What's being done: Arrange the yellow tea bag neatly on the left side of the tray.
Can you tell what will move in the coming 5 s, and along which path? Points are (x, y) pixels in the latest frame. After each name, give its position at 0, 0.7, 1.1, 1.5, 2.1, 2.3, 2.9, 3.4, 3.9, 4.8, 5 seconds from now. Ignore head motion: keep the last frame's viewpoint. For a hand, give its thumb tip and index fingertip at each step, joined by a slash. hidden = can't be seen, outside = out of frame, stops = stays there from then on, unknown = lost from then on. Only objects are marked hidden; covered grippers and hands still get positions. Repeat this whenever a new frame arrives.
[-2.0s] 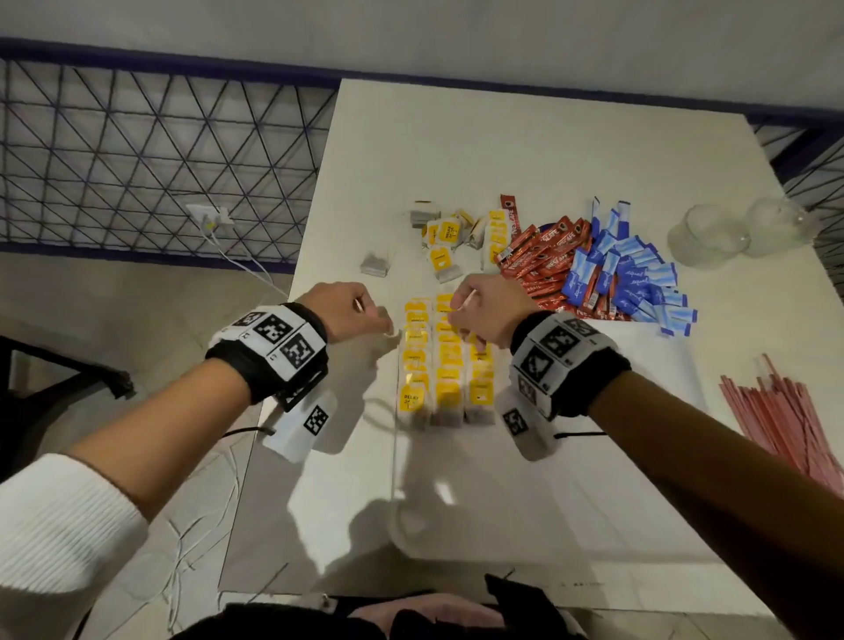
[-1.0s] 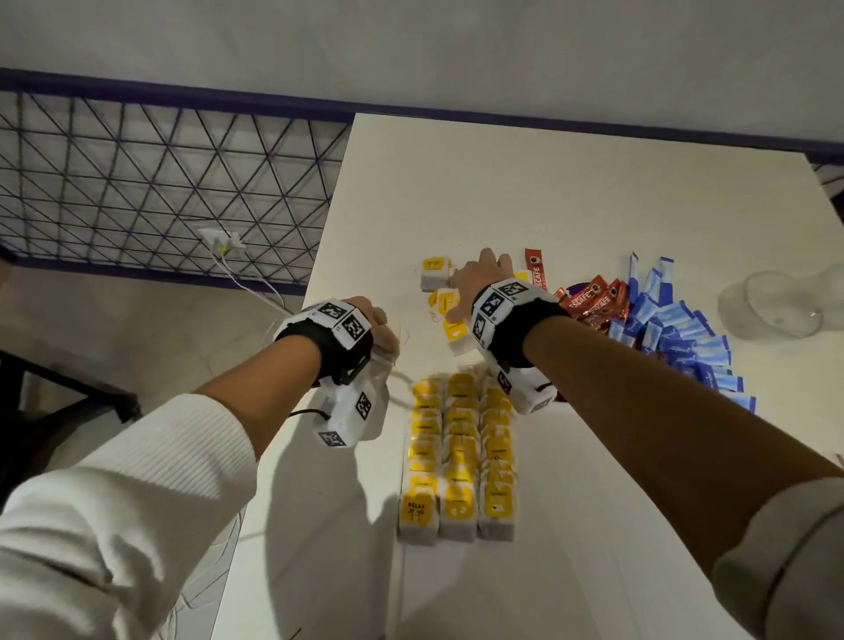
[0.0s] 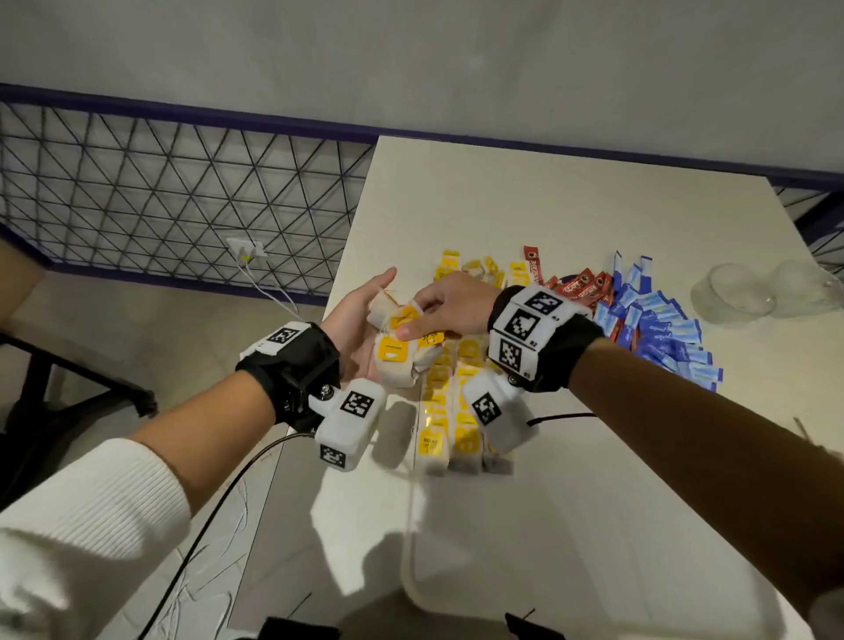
bunch of yellow tea bags: (402, 340) (356, 411) (381, 460) (378, 473) (410, 464) (418, 475) (443, 527) (423, 514) (408, 483) (443, 469) (447, 483)
yellow tea bag: hidden (414, 437) (423, 446) (426, 446) (447, 434) (452, 447) (471, 501) (467, 457) (465, 457) hidden hidden
yellow tea bag: hidden hidden hidden hidden hidden hidden hidden hidden hidden (457, 453) (473, 465)
left hand: (405, 272)/(443, 322) (380, 384)/(387, 389) (415, 432)/(412, 428) (419, 445)/(402, 447) (446, 435)/(439, 435) (442, 444)/(446, 447) (470, 493)/(454, 489) (441, 483)/(438, 481) (427, 454)/(429, 437) (466, 408)/(468, 437) (463, 401)/(479, 441)
right hand: (395, 333)/(422, 328) (397, 420)/(400, 404) (401, 414)/(410, 396) (437, 402)/(441, 394) (444, 434)/(447, 421) (451, 450)/(458, 442) (462, 473)/(469, 480) (467, 434)/(465, 440) (459, 486)/(459, 476) (458, 448)/(473, 439) (466, 448)/(476, 451)

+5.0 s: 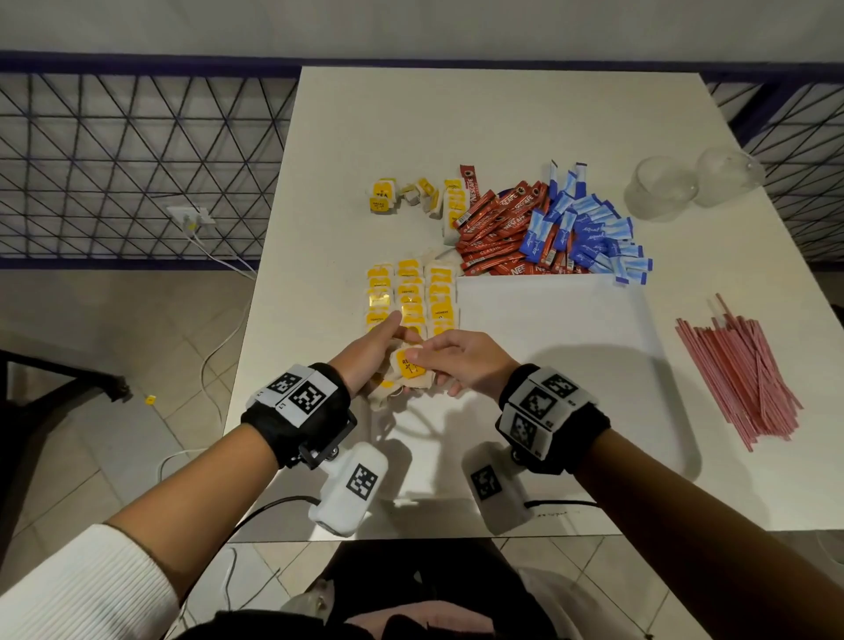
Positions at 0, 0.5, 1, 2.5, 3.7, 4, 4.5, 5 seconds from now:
bunch of yellow tea bags: (386, 383) (400, 389) (403, 404) hidden hidden hidden hidden hidden
yellow tea bag: (413, 367) (432, 335) (447, 348) (442, 359) hidden hidden hidden hidden
left hand: (399, 310)/(417, 344) (438, 320)/(446, 335) (426, 376)/(428, 365) (424, 373)/(407, 369) (378, 379)/(376, 379) (379, 372)/(389, 353) (385, 408)/(373, 415) (384, 398)/(369, 417)
right hand: (401, 350)/(415, 354) (436, 316)/(444, 321) (447, 329)/(460, 337) (444, 382)/(446, 380) (376, 380)/(399, 392) (374, 389)/(399, 400) (377, 395)/(396, 395) (383, 383)/(392, 384)

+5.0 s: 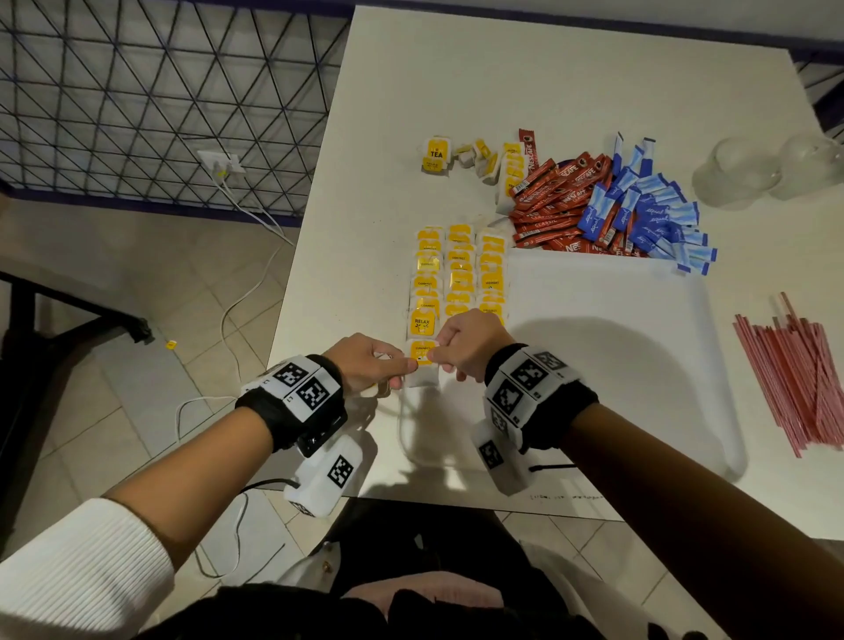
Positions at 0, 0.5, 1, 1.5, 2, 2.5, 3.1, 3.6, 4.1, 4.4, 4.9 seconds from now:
yellow tea bag: (422, 356) (424, 338) stops
yellow tea bag: hidden hidden hidden (398, 319) (382, 360) (401, 359) (450, 372) (457, 347) (454, 348) stops
left hand: (430, 364)/(414, 382) (432, 361)/(399, 359) (429, 356)/(392, 355) (410, 255)/(424, 281) (391, 366)/(374, 339) (400, 356)/(391, 351) (458, 366)/(443, 374) (442, 353)/(430, 352) (441, 358)/(416, 352) (431, 348)/(416, 334) (430, 349)/(412, 339)
right hand: (428, 349)/(439, 351) (430, 332)/(441, 336) (429, 323)/(449, 328) (401, 338)/(420, 329) (434, 357)/(440, 351) (409, 359)/(410, 357) (454, 370)/(470, 369) (462, 336)/(476, 346) (451, 368)/(457, 359) (462, 355)/(455, 343) (454, 357)/(453, 337)

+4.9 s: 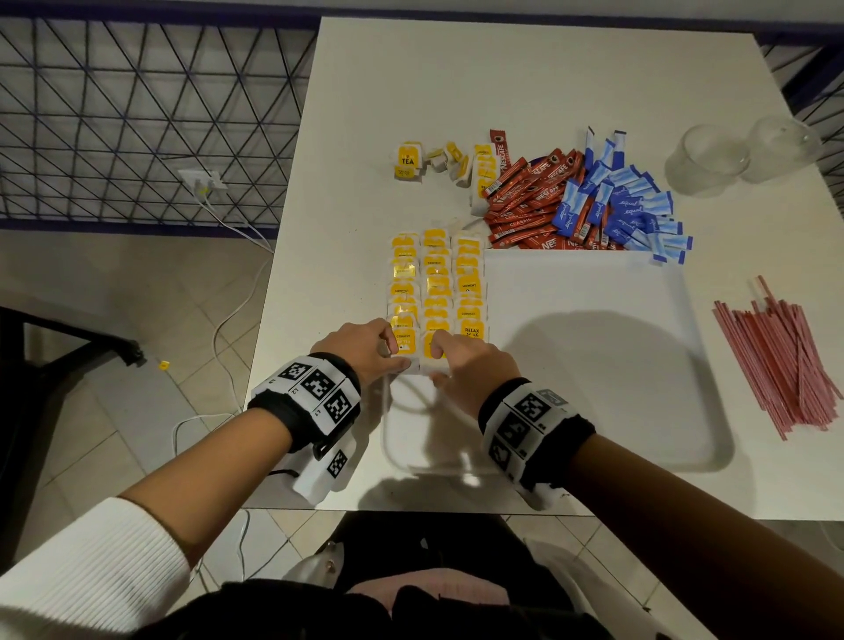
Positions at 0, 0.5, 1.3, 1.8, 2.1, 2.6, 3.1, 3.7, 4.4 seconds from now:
yellow tea bag: hidden hidden (461, 344) (473, 354) (473, 360) (475, 354) stops
left hand: (410, 356)/(392, 347) (421, 342)/(392, 347) (467, 324)/(484, 323) (472, 362)/(486, 349) (472, 362)/(455, 376) (464, 365)/(459, 373) (425, 374)/(406, 345) (442, 360)/(417, 351) (387, 159)/(377, 137)
right hand: (434, 363)/(432, 343) (431, 361)/(428, 328) (469, 324)/(470, 322) (470, 347)/(466, 330) (482, 355)/(481, 348) (476, 345)/(480, 346) (465, 353)/(481, 342) (463, 369)/(463, 357) (479, 162)/(478, 138)

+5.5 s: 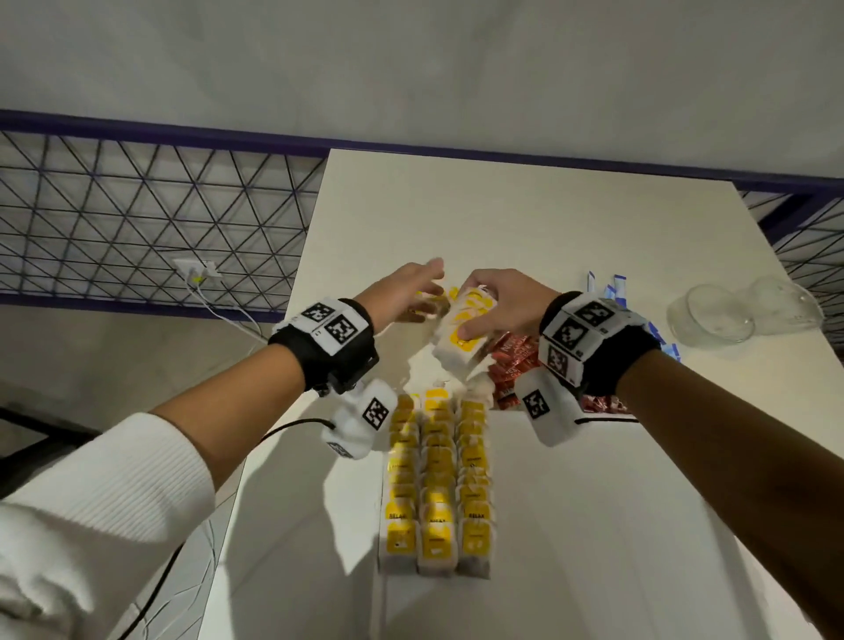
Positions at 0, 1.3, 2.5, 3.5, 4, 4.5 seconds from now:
stack of yellow tea bags: (464, 327) (336, 531) (313, 562) (354, 574) (361, 557) (366, 543)
yellow tea bag: hidden (397, 539) (399, 579) (400, 576) (395, 560) (396, 558)
left hand: (441, 260)/(449, 280) (376, 503)/(385, 526) (376, 577)/(353, 586) (384, 596)/(370, 608) (402, 586)/(364, 578) (406, 579)/(363, 555)
right hand: (455, 334)/(457, 305) (399, 533)/(407, 531) (388, 573)/(382, 577) (394, 571)/(405, 570) (388, 551)/(405, 558) (395, 575)/(410, 569)

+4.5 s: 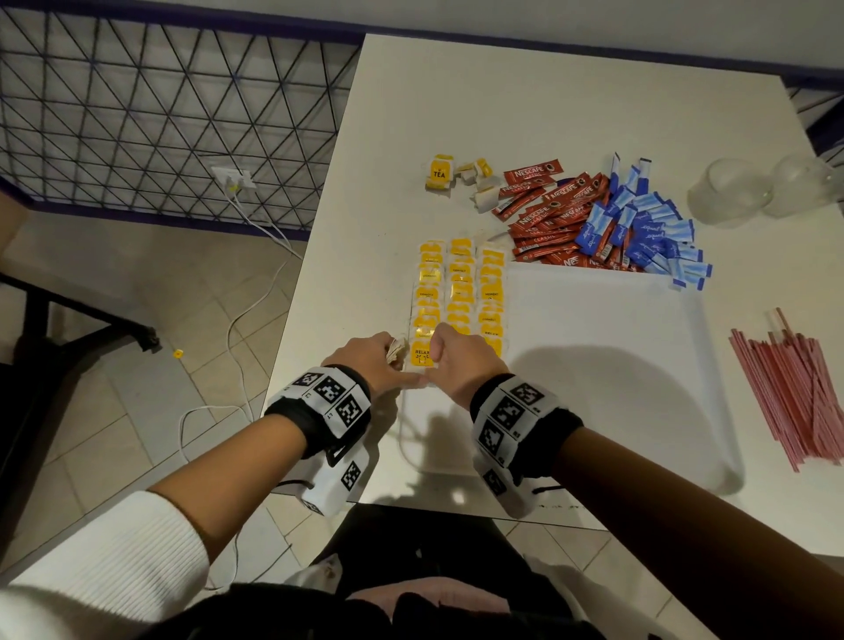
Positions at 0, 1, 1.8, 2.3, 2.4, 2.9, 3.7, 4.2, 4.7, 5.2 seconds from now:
stack of yellow tea bags: (397, 350) (418, 347) (395, 342) (391, 374) (395, 382) (417, 386) (419, 356) (410, 343) (427, 349) (464, 336)
yellow tea bag: hidden (435, 355) (440, 366) (445, 375) (448, 375) (456, 377) (457, 361) (455, 358) hidden hidden
left hand: (429, 376)/(394, 360) (440, 324)/(457, 350) (428, 350)/(432, 339) (426, 367)/(423, 390) (430, 375)/(429, 400) (441, 392)/(427, 417) (447, 380)/(422, 365) (430, 363)/(413, 360) (443, 286)/(471, 350) (494, 342)/(511, 342)
right hand: (421, 369)/(434, 359) (419, 361)/(445, 339) (440, 360)/(444, 353) (447, 368)/(452, 361) (449, 368)/(457, 362) (456, 371)/(463, 368) (454, 364)/(472, 356) (454, 375)/(450, 369) (452, 360)/(453, 352) (487, 345)/(499, 353)

